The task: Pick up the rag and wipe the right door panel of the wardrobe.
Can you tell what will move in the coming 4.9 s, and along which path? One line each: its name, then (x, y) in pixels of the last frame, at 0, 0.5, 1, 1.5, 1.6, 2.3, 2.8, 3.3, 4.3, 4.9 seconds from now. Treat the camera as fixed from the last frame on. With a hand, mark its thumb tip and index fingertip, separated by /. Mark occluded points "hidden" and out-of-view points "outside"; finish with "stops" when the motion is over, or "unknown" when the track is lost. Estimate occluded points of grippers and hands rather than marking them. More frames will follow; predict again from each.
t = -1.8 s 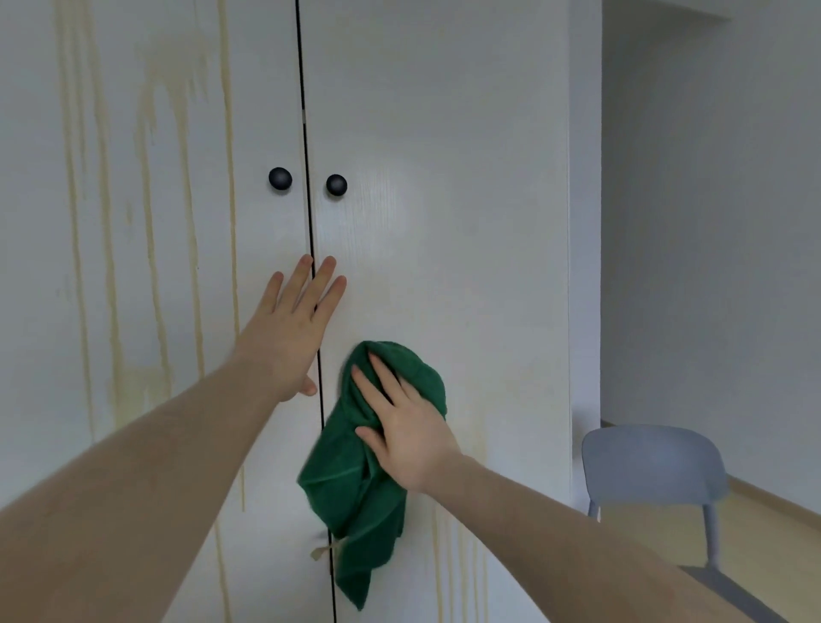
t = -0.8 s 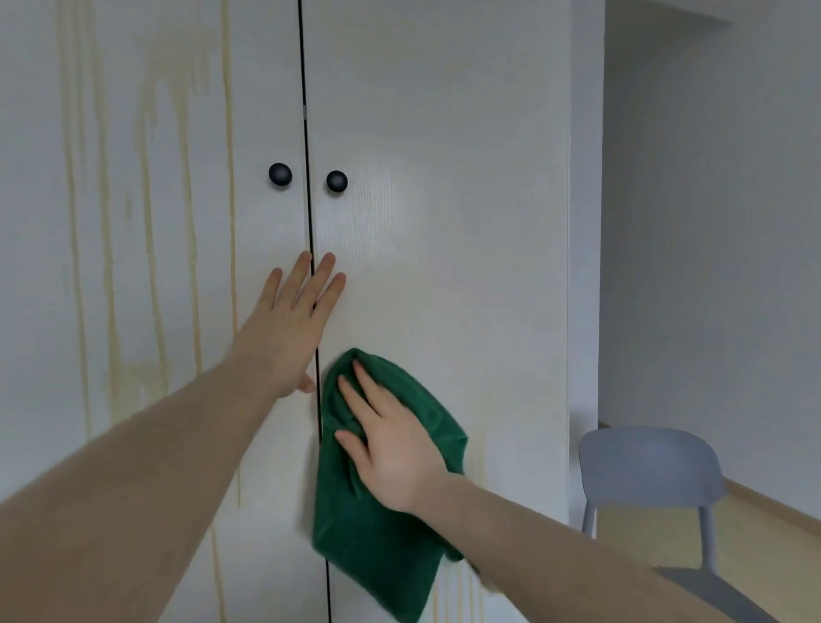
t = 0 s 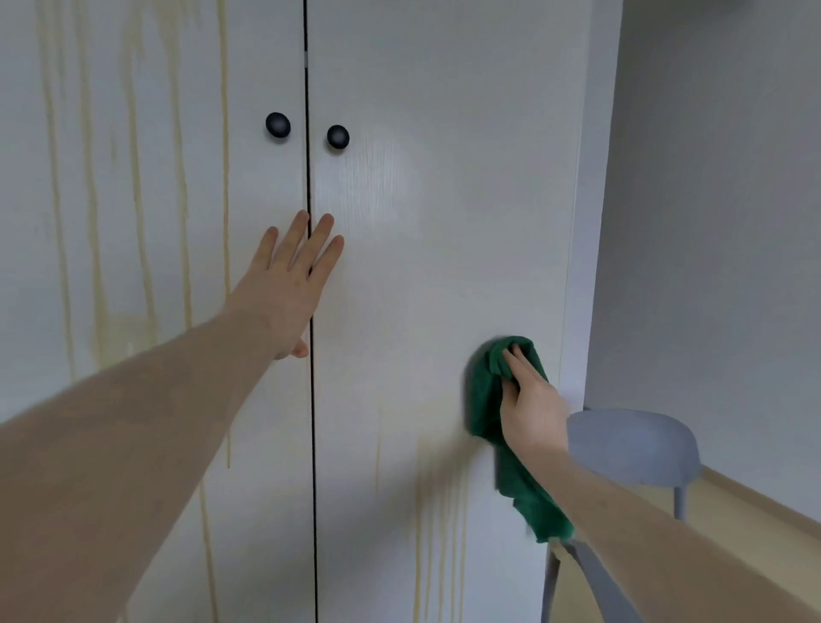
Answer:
green rag: (511, 430) (333, 480) (546, 455) (374, 555) (343, 554) (484, 517) (427, 473) (470, 541) (497, 528) (368, 540)
left hand: (307, 347)/(327, 229) (308, 349)/(328, 228) (305, 347)/(328, 233) (307, 440)/(335, 322) (302, 438)/(333, 321) (305, 439)/(329, 322) (302, 437)/(330, 321) stops
right hand: (513, 380)/(504, 348) (354, 424)/(348, 384) (527, 400)/(523, 373) (391, 444)/(397, 417) (364, 456)/(368, 423) (504, 444)/(508, 426) (402, 439)/(412, 389) (490, 486)/(486, 461) (518, 473)/(516, 443) (376, 487)/(384, 446)

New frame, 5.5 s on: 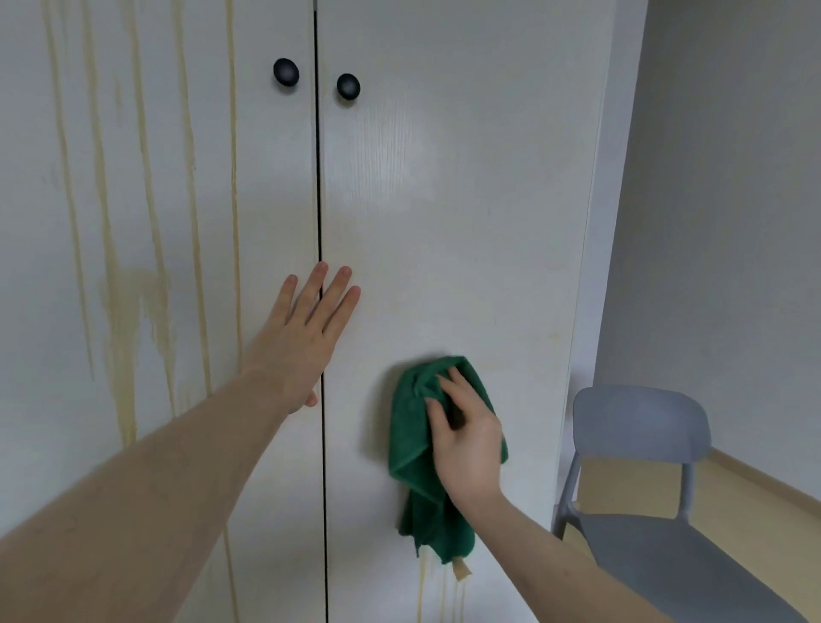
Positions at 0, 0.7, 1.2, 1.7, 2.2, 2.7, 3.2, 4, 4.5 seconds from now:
green rag: (436, 456) (517, 466) (390, 502) (467, 542) (522, 416) (436, 571) (450, 484) (450, 613) (397, 503)
left hand: (314, 395)/(340, 281) (319, 397)/(341, 281) (315, 398)/(342, 281) (318, 400)/(343, 281) (318, 402)/(340, 280) (318, 403)/(342, 282) (315, 404)/(341, 283) (325, 417)/(350, 343) (349, 427)/(352, 365)
right hand: (433, 401)/(433, 376) (534, 427)/(541, 410) (382, 449)/(380, 432) (508, 491)/(500, 480) (505, 342)/(506, 331) (466, 499)/(478, 482) (457, 396)/(462, 389) (467, 543)/(459, 516) (402, 414)/(405, 395)

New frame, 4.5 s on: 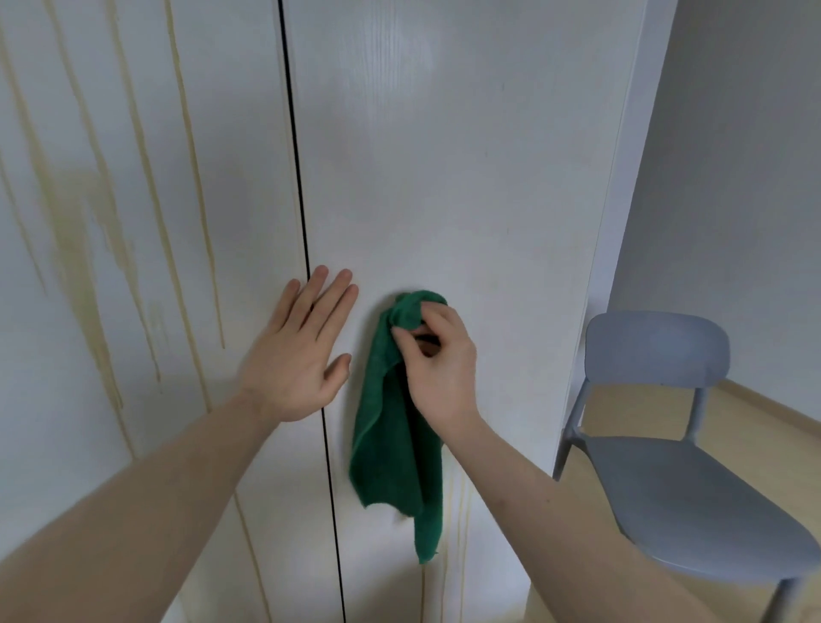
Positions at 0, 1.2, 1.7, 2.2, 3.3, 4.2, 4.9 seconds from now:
green rag: (398, 424) (517, 354) (491, 472) (465, 457) (499, 497) (452, 543) (359, 535)
right hand: (401, 333)/(404, 313) (504, 283)/(531, 264) (493, 417)/(517, 398) (465, 395)/(479, 385) (525, 467)/(512, 438) (477, 519)/(475, 491) (377, 499)/(372, 482)

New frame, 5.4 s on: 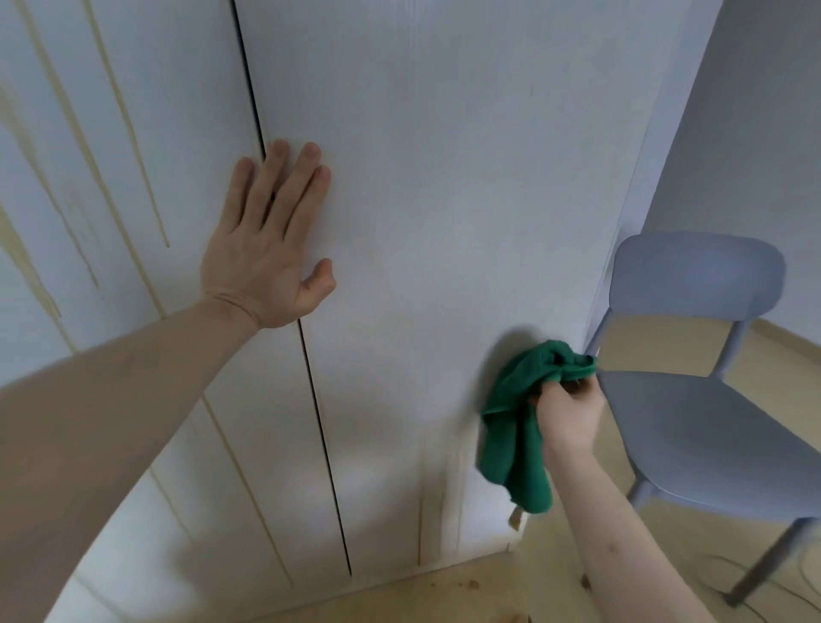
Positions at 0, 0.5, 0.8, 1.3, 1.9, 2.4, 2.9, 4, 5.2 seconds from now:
green rag: (523, 421) (493, 409) (472, 466) (327, 474) (485, 476) (419, 477) (336, 498) (331, 518) (440, 508)
right hand: (550, 389)/(546, 366) (470, 400)/(473, 380) (464, 458)/(455, 446) (317, 455)/(329, 426) (500, 449)/(497, 433) (413, 462)/(420, 434) (342, 479)/(350, 447) (344, 493)/(359, 473) (421, 494)/(435, 483)

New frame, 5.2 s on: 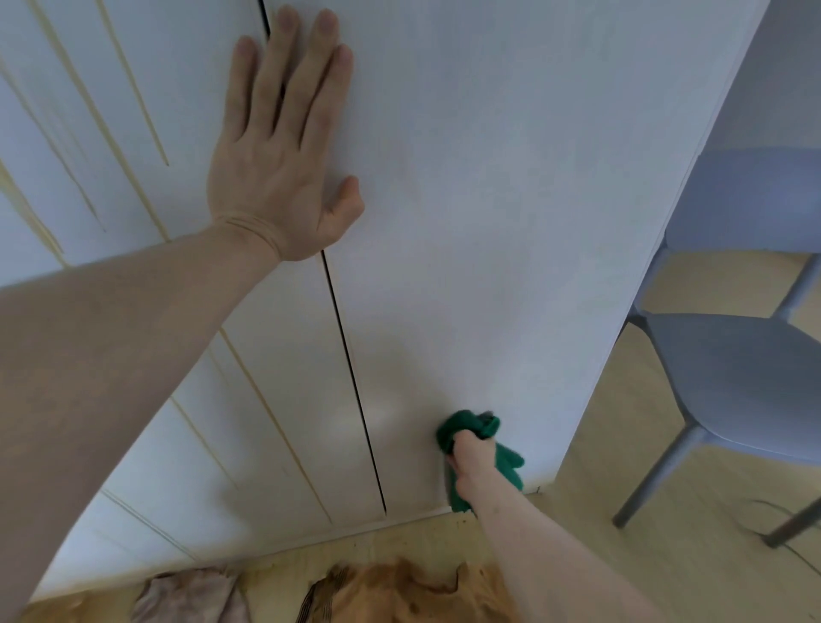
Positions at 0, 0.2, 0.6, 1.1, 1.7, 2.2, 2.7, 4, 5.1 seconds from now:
green rag: (475, 452) (397, 466) (446, 454) (557, 432) (403, 457) (574, 426) (421, 471) (430, 478) (508, 468)
right hand: (455, 439)/(469, 428) (391, 448)/(399, 442) (472, 422)/(472, 417) (539, 432)/(553, 427) (418, 432)/(415, 426) (568, 438)/(580, 428) (422, 463)/(418, 465) (418, 467)/(418, 468) (487, 471)/(496, 468)

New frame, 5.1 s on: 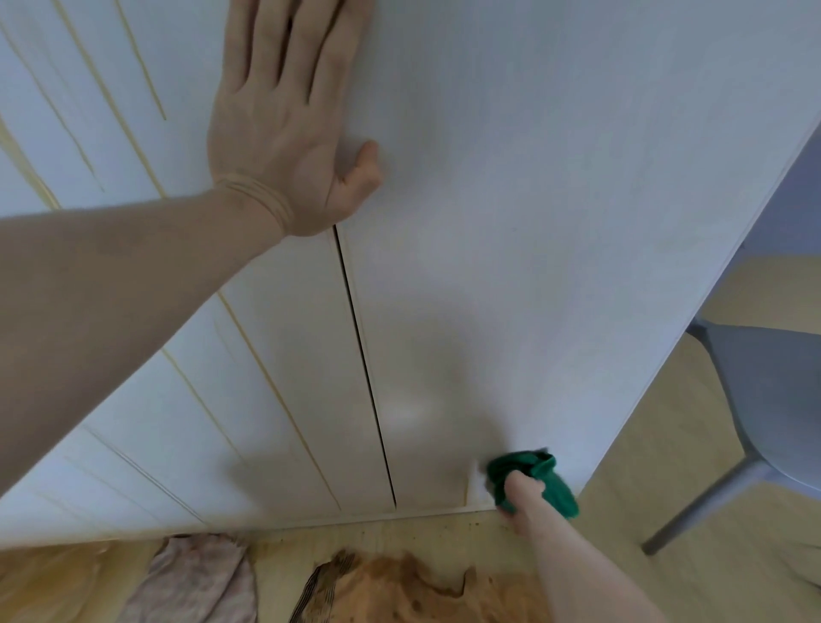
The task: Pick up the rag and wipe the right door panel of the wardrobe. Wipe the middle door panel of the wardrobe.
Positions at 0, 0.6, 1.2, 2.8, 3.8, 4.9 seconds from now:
green rag: (529, 478) (435, 485) (567, 479) (421, 497) (447, 497) (405, 23)
left hand: (364, 126)/outside (365, 126)/outside (361, 126)/(312, 30) (364, 126)/(317, 49) (371, 132)/outside outside
right hand: (505, 479)/(516, 476) (438, 486)/(435, 481) (552, 482)/(570, 488) (417, 494)/(413, 492) (448, 494)/(447, 492) unknown

